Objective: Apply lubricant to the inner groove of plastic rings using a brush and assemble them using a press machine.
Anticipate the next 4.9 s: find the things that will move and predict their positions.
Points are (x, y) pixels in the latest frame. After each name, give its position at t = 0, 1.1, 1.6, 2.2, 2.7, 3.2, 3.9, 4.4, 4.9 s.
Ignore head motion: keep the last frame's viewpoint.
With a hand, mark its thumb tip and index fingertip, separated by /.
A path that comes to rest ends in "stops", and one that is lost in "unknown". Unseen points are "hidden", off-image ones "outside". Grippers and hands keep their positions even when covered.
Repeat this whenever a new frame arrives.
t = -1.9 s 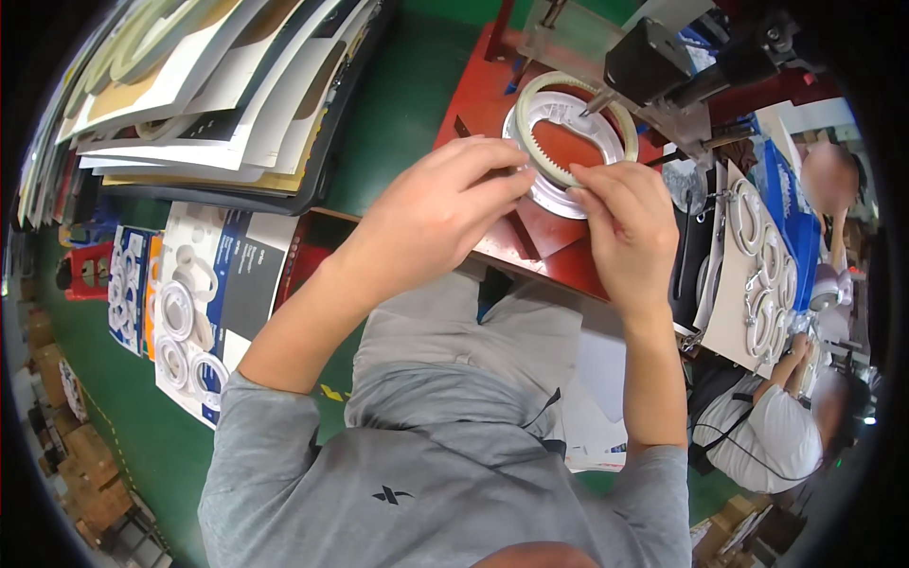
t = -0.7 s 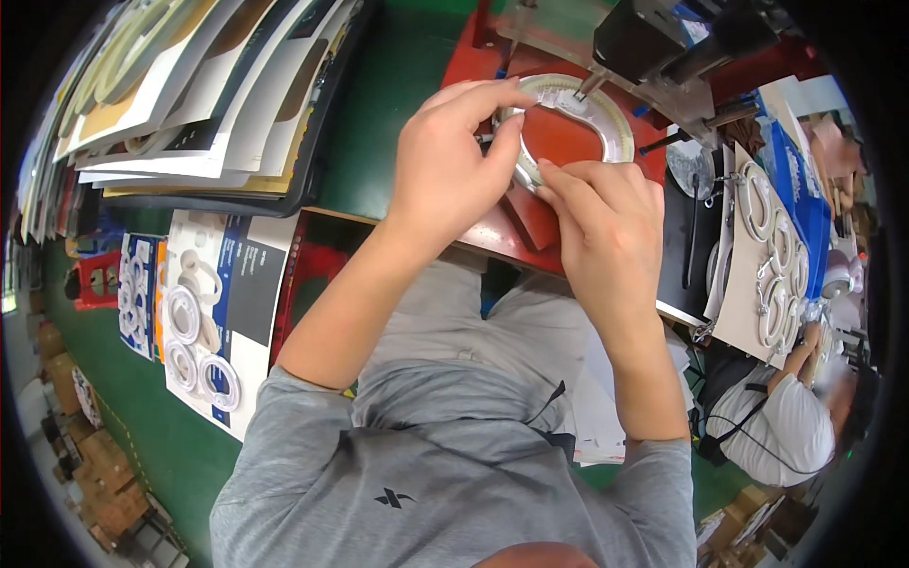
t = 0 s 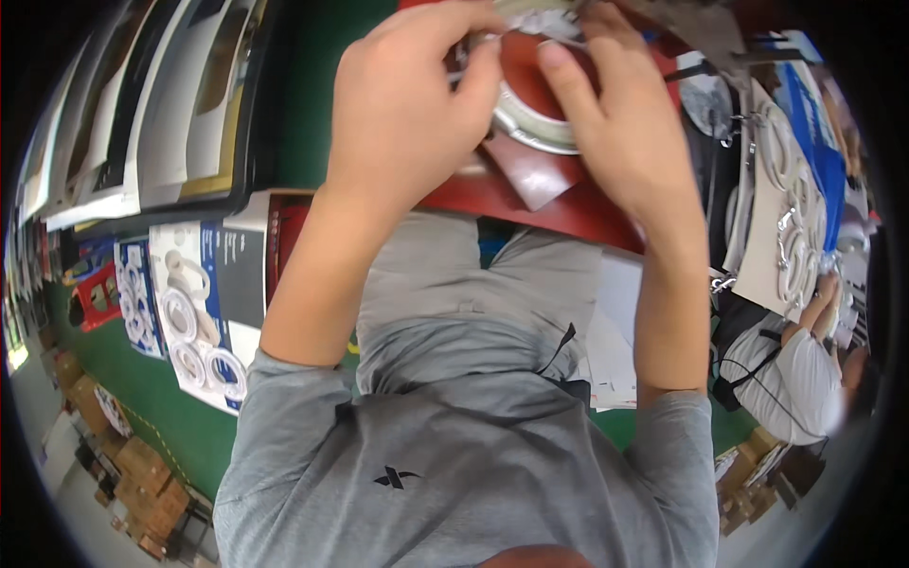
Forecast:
cream toothed ring with metal clip: (547, 71) (476, 64) (637, 198) (764, 266) (754, 245) stops
white plastic ring housing: (547, 78) (477, 68) (640, 204) (763, 266) (753, 246) stops
brown and white cardboard sheet: (615, 312) (615, 312) (615, 312) (615, 312) (615, 312) (644, 302) (700, 349) hidden (833, 291)
left hand: (495, 42)/(501, 21) (461, 51)/(453, 57) (575, 241)/(579, 186) (606, 352)/(614, 343) (559, 307)/(561, 302) (526, 249)/(523, 252) (547, 263)/(543, 263) (592, 310)/(595, 303) (677, 302)/(679, 297)

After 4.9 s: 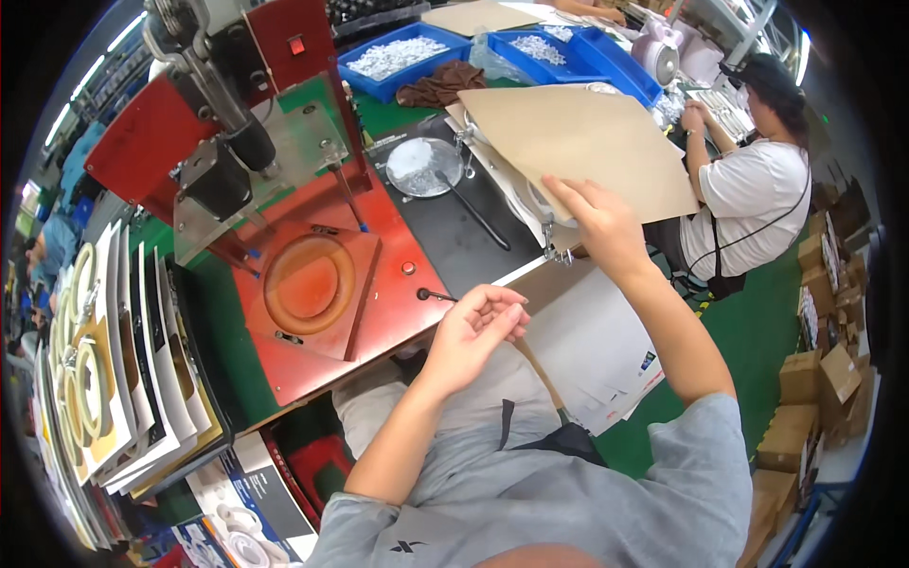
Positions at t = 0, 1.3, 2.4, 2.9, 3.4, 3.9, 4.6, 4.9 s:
white plastic ring housing: hidden hidden hidden (247, 544) (255, 532) (244, 373) (310, 280) (310, 282)
left hand: (515, 310)/(522, 303) (513, 372)/(513, 366) (219, 482)/(221, 478) (252, 517)/(235, 522) (266, 512)/(244, 505) (241, 392)/(207, 341) (345, 317)/(335, 280) (323, 365)/(310, 335)
right hand: (576, 208)/(548, 179) (592, 214)/(568, 191) (432, 411)/(430, 409) (436, 409)/(437, 407) (426, 423)/(429, 419) (436, 419)/(436, 417) (428, 426)/(428, 422) (423, 429)/(422, 427)

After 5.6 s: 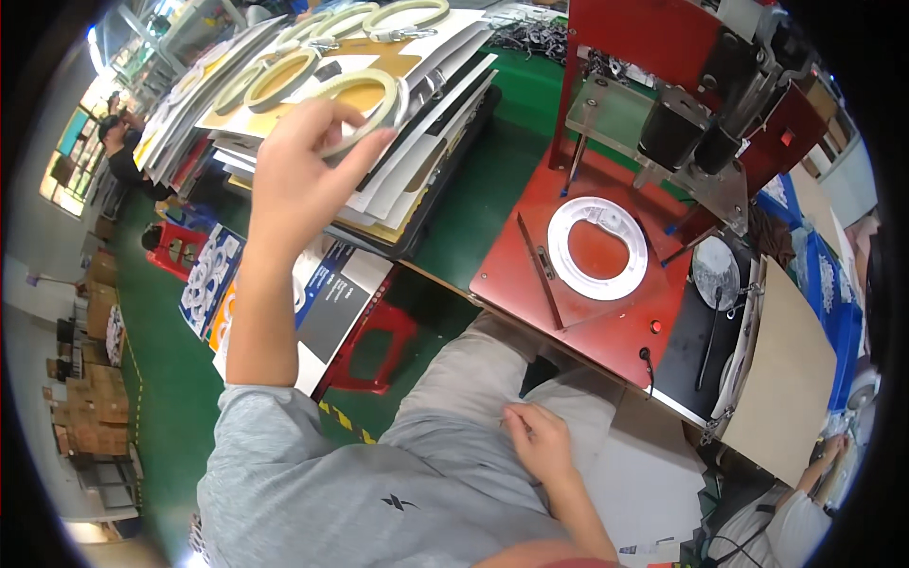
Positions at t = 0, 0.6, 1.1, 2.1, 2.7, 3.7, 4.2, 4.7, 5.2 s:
cream toothed ring with metal clip: (348, 114) (402, 345) (475, 367) (592, 369) (576, 358) (567, 348) (565, 348) (594, 379) (611, 410)
black-handled brush: (709, 341) (709, 341) (709, 341) (709, 341) (709, 341) (731, 297) (730, 303) (717, 370) (657, 376)
left hand: (383, 136)/(349, 129) (422, 344)/(385, 354) (460, 325)/(467, 349) (522, 359)/(540, 334) (526, 343)/(540, 321) (520, 328)/(534, 309) (518, 329)/(533, 308) (545, 331)/(561, 296) (557, 347)/(587, 321)
right hand: (511, 413)/(510, 411) (476, 417)/(473, 414) (479, 402)/(475, 410) (676, 364)/(628, 389) (655, 372)/(675, 328) (732, 314)/(734, 317) (733, 321)/(734, 322) (724, 408)/(716, 390) (690, 412)/(694, 385)

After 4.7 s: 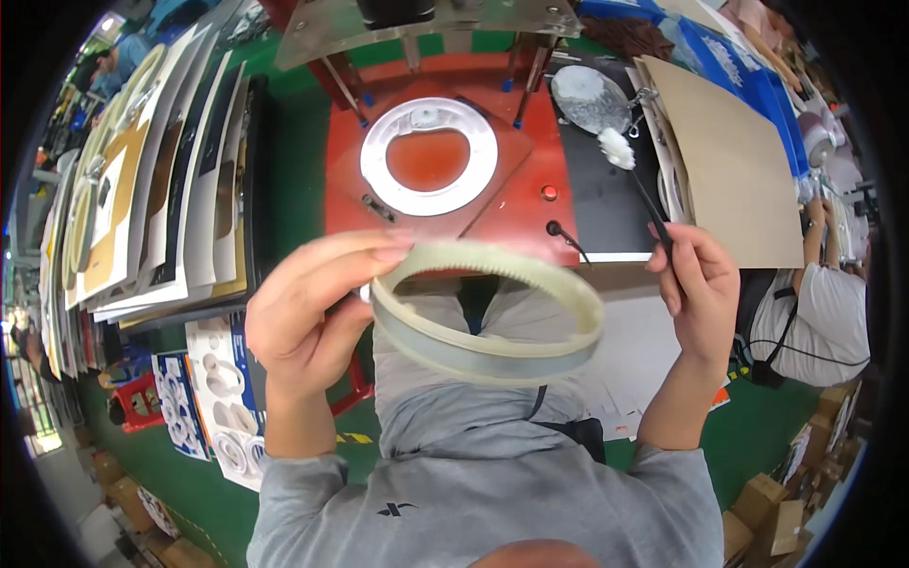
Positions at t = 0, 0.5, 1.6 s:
cream toothed ring with metal clip: (486, 312) (518, 347) (470, 334)
black-handled brush: (646, 203) (569, 256) (657, 145)
left hand: (394, 299)/(385, 251) (406, 316)/(411, 271) (390, 335)/(408, 311)
right hand: (679, 239)/(659, 223) (637, 273)/(623, 242) (705, 202)/(684, 181)

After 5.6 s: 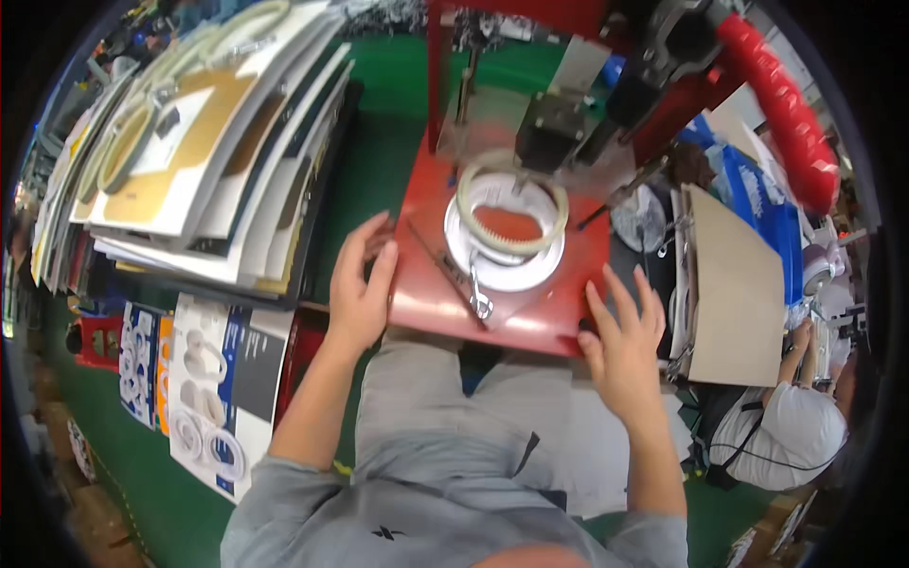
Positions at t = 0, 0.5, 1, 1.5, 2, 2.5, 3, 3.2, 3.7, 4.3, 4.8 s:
cream toothed ring with metal clip: (511, 203) (511, 203) (511, 203) (519, 209) (513, 214) (513, 215) (512, 219) (513, 224) (505, 236) (510, 234) (493, 239)
left hand: (395, 248)/(388, 221) (399, 263)/(384, 227) (411, 218)/(398, 171) (503, 267)/(508, 257) (469, 271)/(475, 263) (465, 274)/(470, 262) (458, 285)/(475, 265) (450, 290)/(476, 268) (447, 254)/(452, 238) (468, 227)/(476, 204) (466, 226)/(474, 221)
right hand: (584, 337)/(597, 288) (570, 352)/(592, 286) (432, 421)/(434, 330) (555, 256)/(547, 238) (533, 259)/(525, 247) (533, 259)/(527, 244) (542, 269)/(527, 250) (532, 278)/(519, 261) (513, 282)/(503, 264) (520, 292)/(504, 267) (512, 233)/(539, 191)

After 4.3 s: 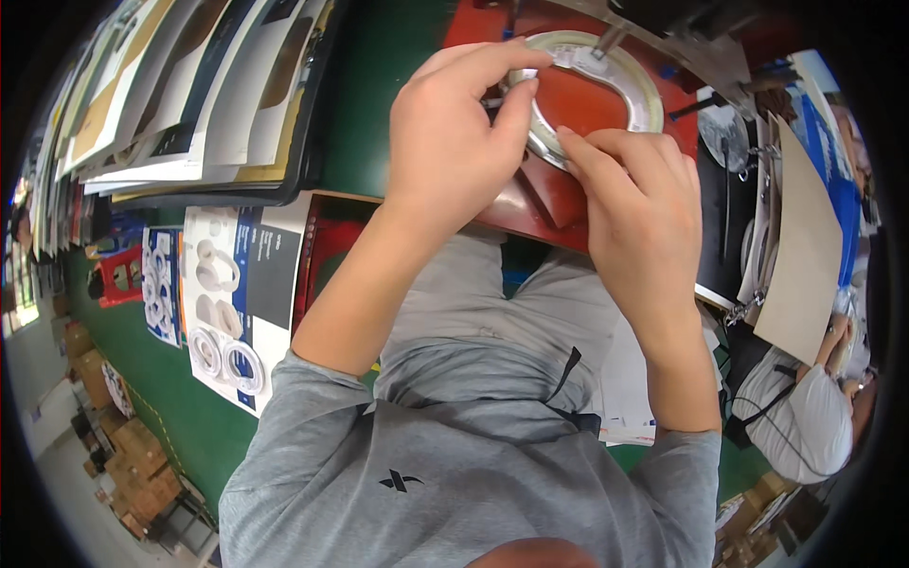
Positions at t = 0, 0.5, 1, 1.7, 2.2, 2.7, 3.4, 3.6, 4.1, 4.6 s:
white plastic ring housing: (582, 104) (563, 109) (568, 103) (616, 168) (600, 201) (752, 309) (842, 260) (842, 260) hidden hidden
cream toothed ring with metal clip: (585, 101) (560, 104) (567, 97) (618, 170) (608, 204) (756, 309) (843, 260) (843, 260) hidden hidden
left hand: (524, 87)/(536, 59) (523, 84)/(535, 78) (525, 85)/(531, 63) (606, 115)/(585, 78) (525, 204)/(515, 154) (605, 370)/(619, 353) (573, 384)/(574, 378) (582, 362)/(582, 349) (333, 271)/(340, 268) (259, 344)/(237, 340)
right hand: (592, 180)/(574, 144) (583, 102)/(617, 59) (573, 108)/(625, 62) unknown

